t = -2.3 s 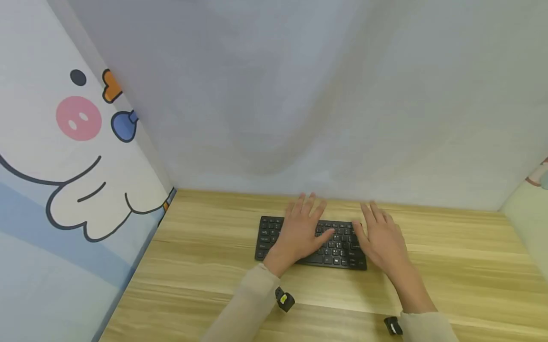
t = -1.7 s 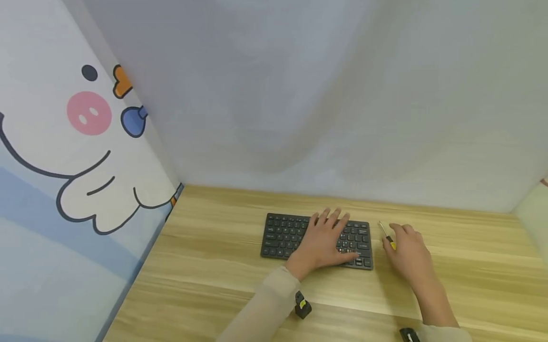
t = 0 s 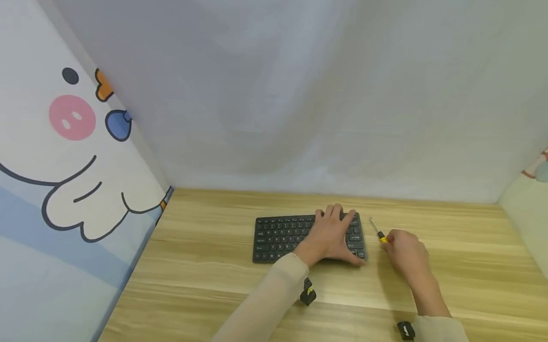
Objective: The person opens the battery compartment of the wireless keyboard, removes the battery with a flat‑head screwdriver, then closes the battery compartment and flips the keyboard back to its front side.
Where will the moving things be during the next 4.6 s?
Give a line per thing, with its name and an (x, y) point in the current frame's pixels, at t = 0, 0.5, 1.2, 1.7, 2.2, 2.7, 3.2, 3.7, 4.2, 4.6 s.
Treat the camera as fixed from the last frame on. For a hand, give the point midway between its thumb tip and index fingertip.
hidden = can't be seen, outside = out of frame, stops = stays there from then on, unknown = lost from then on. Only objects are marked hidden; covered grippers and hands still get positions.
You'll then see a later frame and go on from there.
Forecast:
black wireless keyboard: (309, 237) (312, 233) (321, 225) (315, 222) (313, 223) (309, 221) (303, 222) (305, 222) (304, 219) (301, 217)
left hand: (352, 232) (356, 224) (361, 210) (350, 203) (336, 194) (311, 188) (292, 187) (291, 186) (284, 184) (270, 183)
right hand: (375, 240) (375, 238) (375, 237) (375, 238) (374, 238) (376, 237) (371, 230) (325, 243) (312, 250) (319, 246)

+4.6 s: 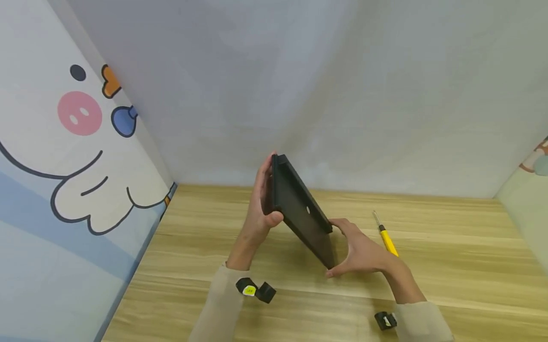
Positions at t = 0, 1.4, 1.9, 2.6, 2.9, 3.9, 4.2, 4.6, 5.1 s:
black wireless keyboard: (302, 212) (302, 222) (300, 230) (296, 232) (295, 235) stops
left hand: (272, 178) (252, 211) (250, 222) (248, 227) (248, 229) (249, 230) (253, 224) (267, 217) (287, 216)
right hand: (319, 242) (341, 231) (339, 231) (332, 231) (331, 232) (331, 235) (330, 228) (325, 221) (321, 219)

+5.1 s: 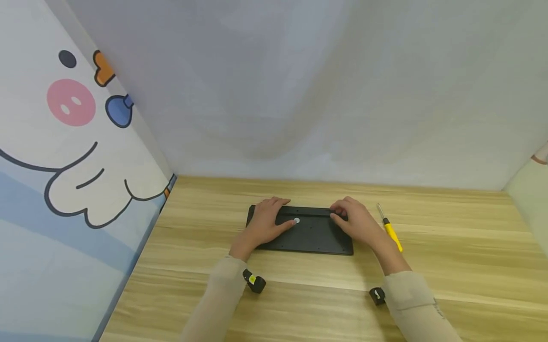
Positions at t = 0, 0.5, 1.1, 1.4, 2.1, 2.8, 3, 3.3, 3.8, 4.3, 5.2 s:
black battery cover: hidden hidden hidden hidden hidden hidden (330, 209) (331, 209) (331, 208) (338, 201) (343, 199)
right hand: (324, 211) (324, 211) (324, 210) (324, 210) (325, 210) (324, 210) (324, 210) (325, 208) (325, 207) (333, 202) (337, 199)

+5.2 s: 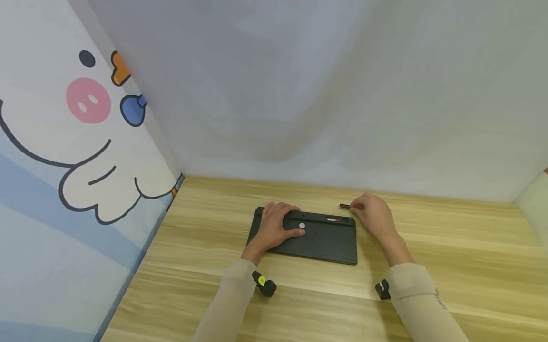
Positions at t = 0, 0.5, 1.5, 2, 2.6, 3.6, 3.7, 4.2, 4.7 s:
yellow-handled screwdriver: (395, 236) (395, 236) hidden hidden (395, 237) (393, 233) (392, 231) (386, 226) (376, 220)
right hand: (343, 207) (342, 207) (346, 207) (366, 218) (383, 232) (381, 229) (381, 229) (374, 224) (365, 219)

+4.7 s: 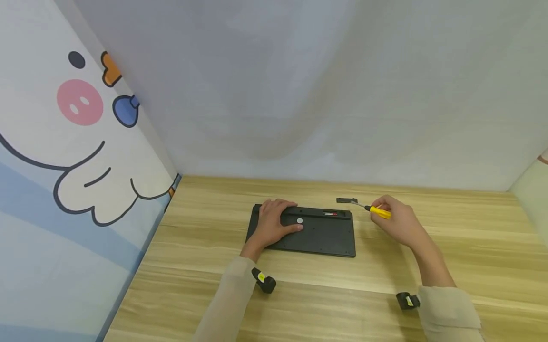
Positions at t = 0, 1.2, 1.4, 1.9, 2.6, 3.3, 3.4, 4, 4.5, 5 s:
yellow-handled screwdriver: (372, 209) (357, 208) (352, 208) (347, 205) (357, 206) (363, 211) stops
right hand: (362, 209) (345, 209) (341, 210) (337, 207) (346, 209) (349, 212) stops

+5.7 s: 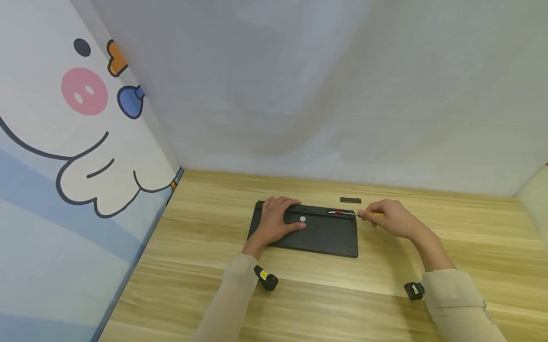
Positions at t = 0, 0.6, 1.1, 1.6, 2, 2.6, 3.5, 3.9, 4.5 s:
yellow-handled screwdriver: (366, 215) (364, 210) (364, 210) (365, 210) (365, 211) (365, 210) (376, 209) (384, 213) (399, 223)
right hand: (355, 217) (352, 212) (351, 211) (351, 211) (351, 211) (351, 211) (362, 209) (370, 212) (384, 221)

